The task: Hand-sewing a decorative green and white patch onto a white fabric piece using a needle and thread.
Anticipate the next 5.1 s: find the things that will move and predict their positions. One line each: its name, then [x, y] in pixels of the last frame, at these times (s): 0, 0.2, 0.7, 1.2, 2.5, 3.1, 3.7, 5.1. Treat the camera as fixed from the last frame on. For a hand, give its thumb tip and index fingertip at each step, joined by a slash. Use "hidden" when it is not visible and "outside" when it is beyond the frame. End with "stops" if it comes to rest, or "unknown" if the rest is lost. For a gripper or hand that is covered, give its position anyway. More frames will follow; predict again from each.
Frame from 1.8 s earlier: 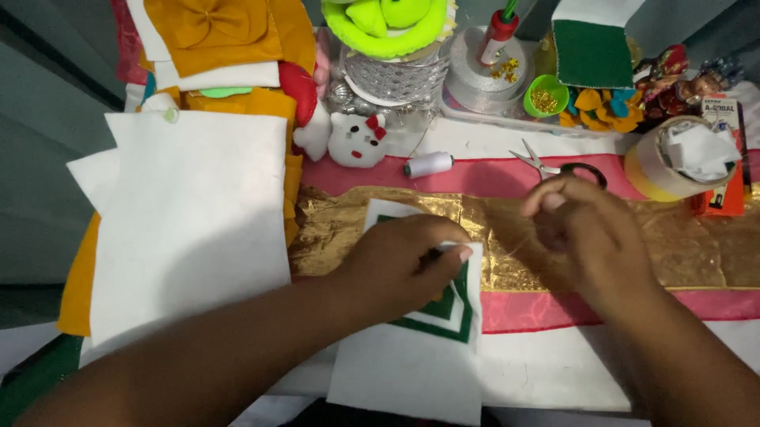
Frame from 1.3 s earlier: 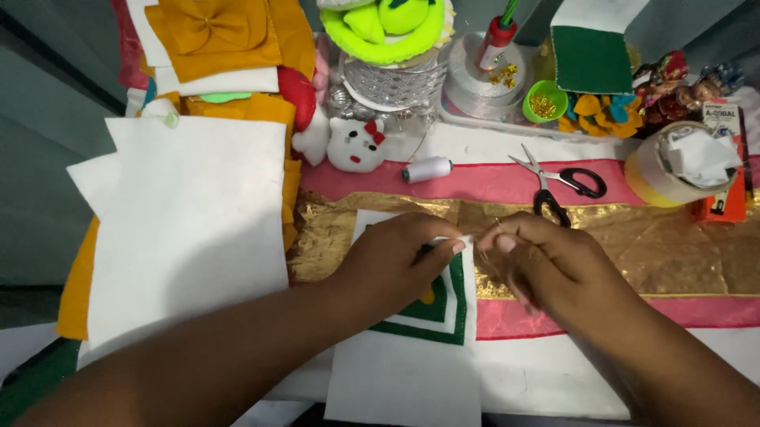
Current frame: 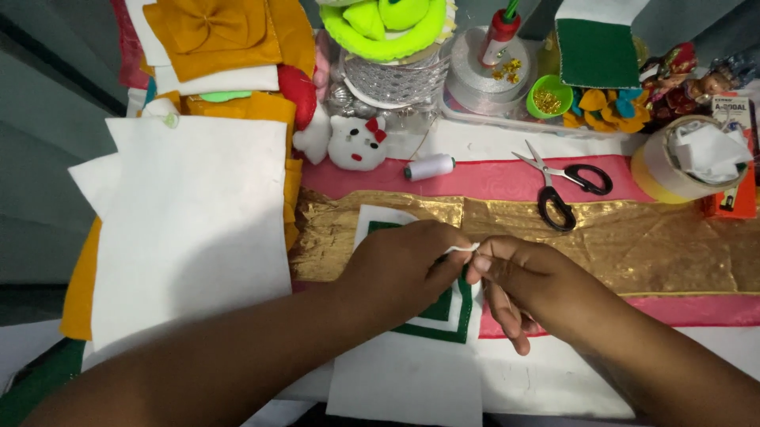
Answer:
white felt piece with green and white patch: [413, 318] [413, 317] [411, 320] [408, 326] [403, 335] [394, 340] [398, 339] [397, 349]
sewing needle with white thread: [475, 253] [473, 250] [477, 240] [482, 249] [492, 250] [484, 258] [482, 249] [617, 139]
left hand: [460, 258]/[463, 248] [460, 258]/[464, 252] [464, 253]/[466, 253] [465, 258]/[480, 251] [478, 287]/[479, 286] [467, 253]/[489, 243] [475, 279]/[480, 268] [485, 320]/[488, 320]
right hand: [479, 254]/[473, 284] [476, 251]/[478, 279] [486, 294]/[492, 245] [471, 294]/[487, 250] [498, 246]/[497, 241] [472, 282]/[470, 273] [481, 242]/[483, 248] [659, 116]/[615, 136]

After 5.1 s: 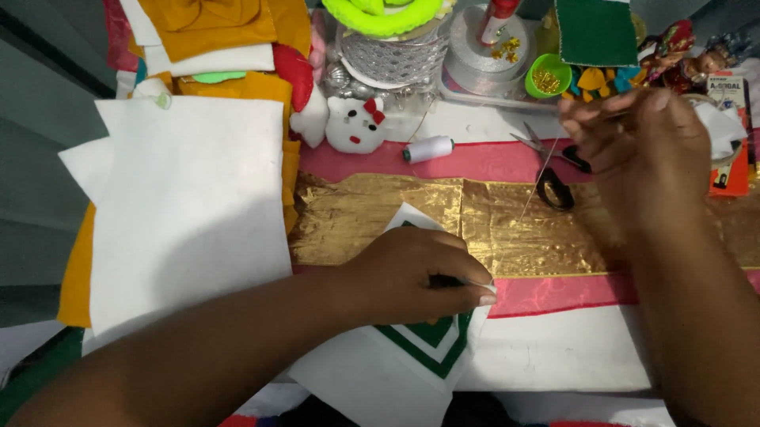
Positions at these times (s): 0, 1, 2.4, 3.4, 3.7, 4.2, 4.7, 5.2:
white felt piece with green and white patch: [400, 327] [398, 321] [391, 298] stops
sewing needle with white thread: [617, 114] [493, 244] [718, 133] [469, 226] [469, 227] [470, 233] [468, 223] [485, 232]
left hand: [488, 296]/[489, 297] [476, 277]/[476, 277] [453, 221]/[455, 230] [454, 223]/[455, 223] [456, 223]/[458, 225] [462, 239]/[455, 235] [456, 233]/[456, 224] [469, 247]/[474, 234]
right hand: [660, 88]/[615, 110] [512, 255]/[487, 234] [759, 107]/[753, 138] [496, 242]/[476, 243] [489, 242]/[478, 243] [497, 246]/[478, 247] [480, 273]/[479, 237] [488, 236]/[473, 226]

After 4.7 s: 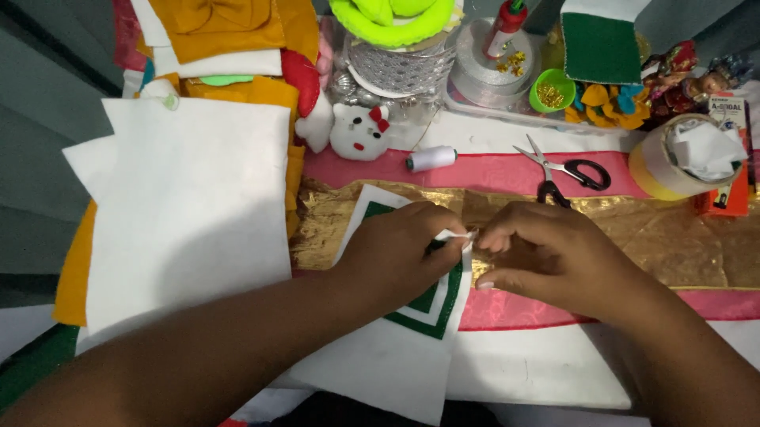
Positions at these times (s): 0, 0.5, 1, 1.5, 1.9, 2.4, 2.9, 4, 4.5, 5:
sewing needle with white thread: [473, 235] [488, 244] [585, 150] [722, 89] [638, 157] [480, 255] [480, 256] [474, 242] [481, 241] [575, 175]
left hand: [460, 244]/[459, 235] [473, 259]/[478, 246] [476, 268]/[482, 262] [474, 270]/[483, 260] [469, 257]/[476, 252] [464, 251]/[468, 247] [465, 251]/[467, 246] [461, 254]/[460, 240] [472, 257]/[473, 254] [476, 276]/[482, 270]
right hand: [483, 285]/[482, 249] [492, 248]/[477, 238] [591, 146]/[598, 153] [752, 91]/[730, 93] [659, 143]/[655, 163] [488, 265]/[482, 269] [491, 265]/[481, 270] [486, 295]/[482, 263] [486, 243]/[483, 238] [585, 148]/[584, 157]

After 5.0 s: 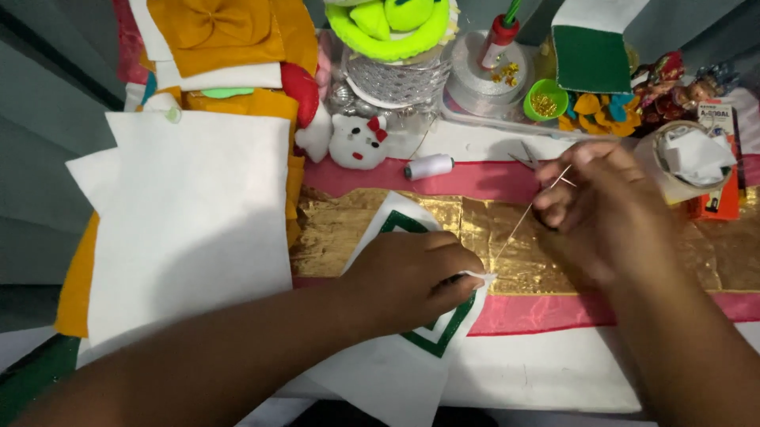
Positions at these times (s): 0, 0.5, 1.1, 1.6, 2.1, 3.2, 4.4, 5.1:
sewing needle with white thread: [568, 181] [680, 112] [479, 243] [475, 241] [485, 241] [481, 236] [478, 253] [486, 246]
left hand: [473, 282]/[479, 276] [471, 281]/[478, 272] [459, 239]/[462, 233] [459, 238]/[462, 237] [464, 257]/[470, 259] [466, 262]/[474, 263] [467, 262]/[471, 258] [469, 268]/[478, 266]
right hand: [576, 155]/[575, 164] [712, 103]/[693, 106] [484, 249]/[483, 241] [474, 244]/[479, 242] [487, 237]/[495, 232] [492, 233]/[510, 242] [484, 268]/[477, 255] [491, 245]/[484, 241]

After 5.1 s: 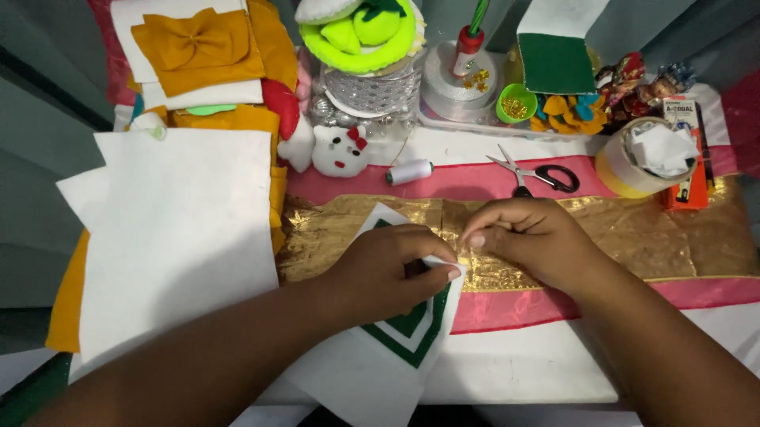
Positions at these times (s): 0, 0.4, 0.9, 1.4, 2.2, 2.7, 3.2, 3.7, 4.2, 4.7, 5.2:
white felt piece with green and white patch: [373, 323] [376, 325] [374, 325] [387, 315] [438, 283] [415, 287] [387, 285] [375, 291] [377, 279] [371, 286] [368, 290]
sewing needle with white thread: [463, 244] [472, 232] [530, 177] [499, 204] hidden hidden hidden hidden [463, 221] [607, 144] [696, 109]
left hand: [446, 265]/[456, 263] [454, 269]/[467, 264] [454, 287]/[458, 282] [442, 251]/[445, 251] [381, 213]/[393, 206] [414, 227]/[425, 218] [416, 235]/[428, 215] [430, 245]/[440, 225] [432, 230]/[444, 219] [437, 241]/[446, 233] [432, 245]/[444, 241]
right hand: [468, 243]/[461, 239] [478, 225]/[471, 220] [545, 172]/[539, 168] [505, 202]/[497, 201] [490, 202]/[494, 208] [474, 230]/[479, 229] [437, 246]/[432, 229] [442, 244]/[454, 251] [478, 218]/[472, 221] [620, 120]/[625, 127] [727, 86]/[708, 92]

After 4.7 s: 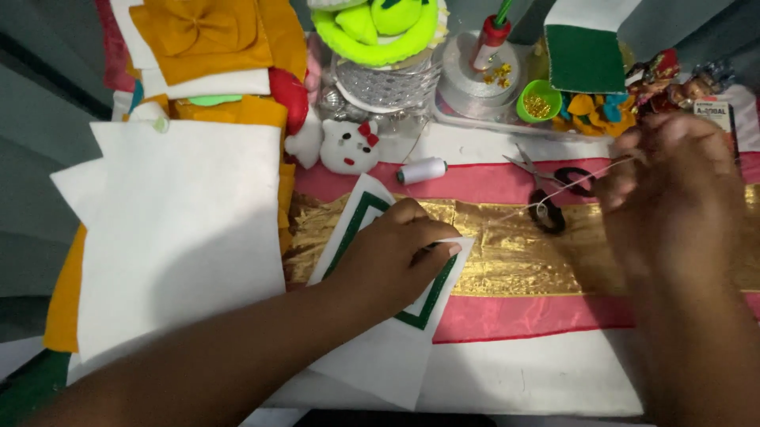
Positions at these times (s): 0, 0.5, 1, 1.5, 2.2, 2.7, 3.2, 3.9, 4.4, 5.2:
sewing needle with white thread: [641, 152] [738, 114] [581, 172] [469, 249] [464, 252] [467, 253] [472, 237] [471, 240] [552, 206] [477, 256]
left hand: [451, 248]/[459, 238] [446, 252]/[457, 247] [443, 245]/[452, 251] [448, 249]/[458, 247] [448, 251]/[454, 250] [427, 256]/[447, 261] [447, 253]/[460, 241] [453, 266]/[466, 256] [460, 269]/[463, 263] [462, 272]/[473, 267]
right hand: [658, 126]/[663, 134] outside/[752, 96] [582, 162]/[578, 157] [482, 263]/[469, 270] [469, 264]/[464, 273] [466, 262]/[474, 273] [480, 280]/[486, 218] [476, 277]/[482, 269] [558, 207]/[575, 222] [481, 253]/[475, 249]

